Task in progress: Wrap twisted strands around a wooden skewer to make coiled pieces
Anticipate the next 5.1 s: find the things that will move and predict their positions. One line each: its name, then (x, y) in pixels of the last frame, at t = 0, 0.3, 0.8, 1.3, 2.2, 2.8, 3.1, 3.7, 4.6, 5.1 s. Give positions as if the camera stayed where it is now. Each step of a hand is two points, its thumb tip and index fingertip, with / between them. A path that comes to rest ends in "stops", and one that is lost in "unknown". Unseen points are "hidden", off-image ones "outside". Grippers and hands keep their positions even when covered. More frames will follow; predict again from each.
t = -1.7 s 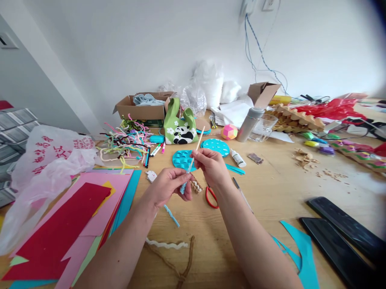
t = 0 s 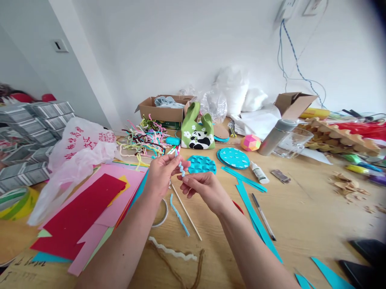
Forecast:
light blue twisted strand: (181, 167) (179, 168) (186, 177) (194, 177) (197, 176) (209, 166) (212, 163) (212, 169) (208, 168) (210, 167)
left hand: (184, 156)/(182, 160) (182, 155)/(181, 159) (193, 165)/(189, 158) (198, 168)/(200, 166) (203, 175)/(200, 175) (203, 174)/(198, 171) (198, 171)/(196, 169) (195, 170)/(197, 167) (192, 170)/(194, 168) (198, 168)/(199, 172)
right hand: (182, 177)/(181, 189) (181, 180)/(180, 191) (198, 169)/(198, 178) (200, 167)/(198, 171) (202, 167)/(198, 172) (207, 164)/(202, 165) (203, 166)/(203, 170) (198, 169)/(200, 167) (195, 169)/(196, 169) (198, 169)/(197, 172)

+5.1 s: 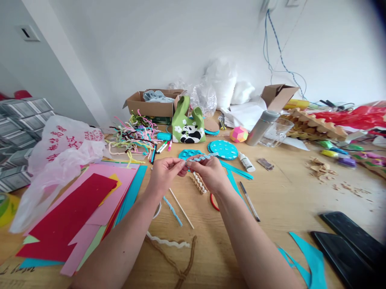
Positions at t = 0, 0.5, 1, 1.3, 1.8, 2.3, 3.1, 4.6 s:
light blue twisted strand: (198, 159) (200, 157) (196, 156) (196, 156) (197, 157) (197, 160) (195, 168) (187, 179)
left hand: (186, 161)/(188, 165) (189, 163)/(187, 159) (188, 162)/(187, 160) (189, 167)/(189, 165) (195, 171)/(192, 167) (197, 174)/(192, 169) (191, 164)/(194, 162) (196, 168)/(193, 168)
right hand: (186, 162)/(186, 165) (188, 160)/(190, 163) (195, 155)/(192, 156) (194, 157)/(191, 158) (196, 153)/(196, 158) (201, 151)/(199, 153) (199, 156)/(199, 157) (193, 159)/(197, 167)

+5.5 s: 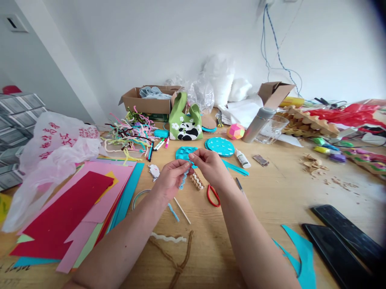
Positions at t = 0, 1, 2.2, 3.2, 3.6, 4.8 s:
light blue twisted strand: (185, 177) (173, 154) (178, 162) (196, 159) (196, 158) (187, 180)
left hand: (192, 164)/(191, 166) (179, 154)/(177, 153) (183, 158)/(184, 159) (193, 166)/(191, 166) (192, 167)/(190, 166) (183, 164)/(180, 163)
right hand: (187, 154)/(192, 163) (176, 168)/(180, 175) (187, 153)/(185, 158) (197, 146)/(199, 154) (199, 146)/(199, 153) (182, 170)/(183, 171)

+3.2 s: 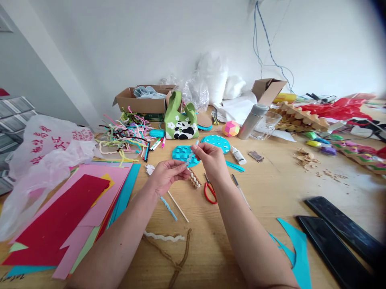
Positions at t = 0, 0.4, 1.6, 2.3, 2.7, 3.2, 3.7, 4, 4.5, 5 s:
light blue twisted strand: (191, 157) (191, 157) (185, 179) stops
light blue twisted strand: (168, 207) (168, 207) (168, 207) (168, 207) (168, 207) (168, 207) (168, 207) (165, 210) (136, 191) (163, 154)
white twisted strand: (164, 238) (164, 238) (164, 238) (164, 238) (164, 238) (155, 241) (167, 174) (141, 167) (129, 165) (156, 176)
left hand: (188, 165)/(187, 165) (188, 166)/(186, 165) (179, 163)/(176, 162) (174, 158)/(169, 154) (164, 150)/(160, 148) (159, 147)/(157, 145) (172, 156)/(169, 157) (147, 146)/(146, 151) (132, 139)/(132, 145) (171, 156)/(167, 162)
right hand: (192, 145)/(194, 153) (194, 145)/(195, 152) (178, 169)/(179, 170) (184, 176)/(185, 177) (167, 194)/(172, 191) (160, 244)/(161, 236) (169, 174)/(174, 178) (153, 196)/(162, 196) (141, 186)/(144, 191) (172, 150)/(169, 156)

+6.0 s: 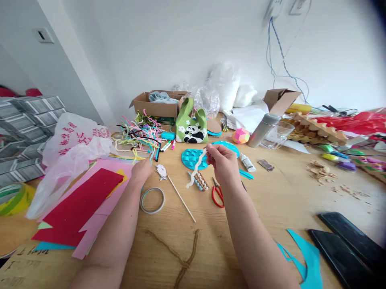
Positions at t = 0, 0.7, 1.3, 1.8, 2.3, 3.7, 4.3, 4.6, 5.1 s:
wooden skewer: (182, 199) (182, 199) (182, 199) (196, 189) (213, 178) (211, 147) (192, 162) (181, 173) (176, 168)
white twisted strand: (197, 167) (181, 172) (193, 174) (199, 167) (206, 159) (251, 141) (206, 154) (196, 163) (189, 159)
left hand: (152, 171)/(152, 170) (195, 165)/(190, 169) (181, 156)/(178, 154) (180, 154)/(178, 154) (187, 171)/(187, 177) (170, 155)/(169, 166) (197, 163)/(194, 151) (195, 167)/(194, 156) (190, 163)/(189, 157)
right hand: (208, 144)/(208, 153) (189, 154)/(190, 160) (191, 158)/(190, 162) unknown

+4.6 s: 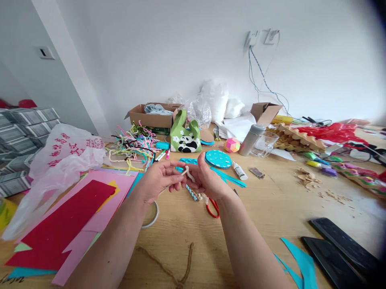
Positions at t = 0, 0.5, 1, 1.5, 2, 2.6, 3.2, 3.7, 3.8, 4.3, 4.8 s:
wooden skewer: (172, 181) (167, 177) (166, 182) (175, 171) (176, 171) (173, 175) (170, 178) (175, 175) hidden hidden hidden
white twisted strand: (188, 172) (181, 169) (180, 166) (182, 166) (183, 165) (183, 164) (182, 167) (183, 169) (184, 169) (182, 167) (183, 165)
left hand: (186, 176)/(186, 166) (182, 172)/(181, 166) (180, 172)/(181, 164) (183, 170)/(182, 165) (182, 169)/(184, 165) stops
right hand: (199, 152)/(176, 178) (186, 162)/(182, 172) (182, 168)/(181, 170) (181, 169)/(182, 172) (182, 169)/(184, 171) (183, 164)/(186, 170) (180, 168)/(184, 173) stops

